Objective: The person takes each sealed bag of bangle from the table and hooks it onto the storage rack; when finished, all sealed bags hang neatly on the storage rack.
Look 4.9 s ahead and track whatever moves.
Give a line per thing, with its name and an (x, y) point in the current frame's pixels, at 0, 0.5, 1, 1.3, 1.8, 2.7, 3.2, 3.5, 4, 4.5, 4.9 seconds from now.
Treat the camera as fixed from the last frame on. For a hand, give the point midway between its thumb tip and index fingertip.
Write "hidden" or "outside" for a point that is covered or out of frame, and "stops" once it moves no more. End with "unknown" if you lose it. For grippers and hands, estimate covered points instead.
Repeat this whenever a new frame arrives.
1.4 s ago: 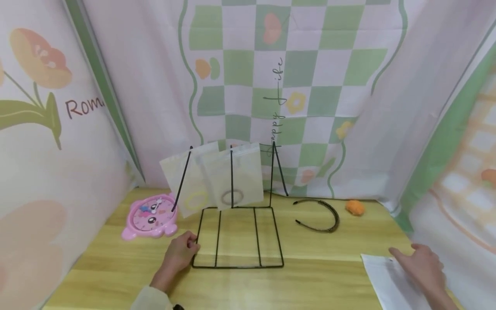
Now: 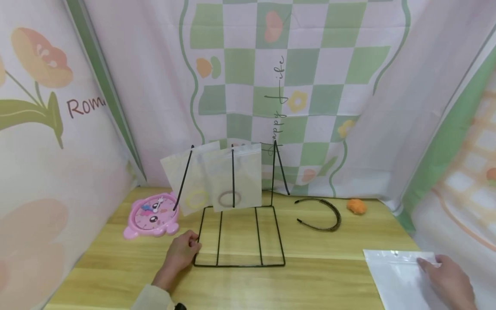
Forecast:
white sealed bag with brownish bangle: (408, 287) (390, 278) (363, 268) (342, 258) (308, 244) (287, 229) (284, 224) (282, 219) (280, 212) (280, 206) (278, 200)
right hand: (440, 263) (422, 247) (397, 230) (377, 224) (346, 218) (332, 199) (330, 193) (326, 189) (323, 182) (321, 177) (319, 171)

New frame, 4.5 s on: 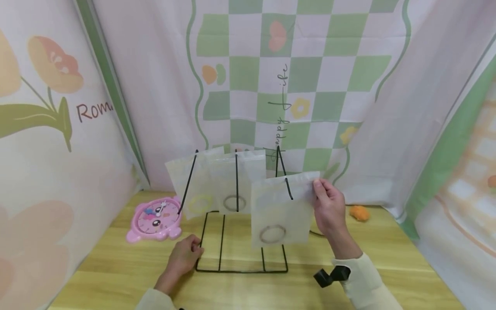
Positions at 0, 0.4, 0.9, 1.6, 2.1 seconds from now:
white sealed bag with brownish bangle: (283, 211) (281, 205) (281, 199) (280, 192) (277, 190)
right hand: (324, 182) (321, 177) (320, 172) (317, 164) (315, 161)

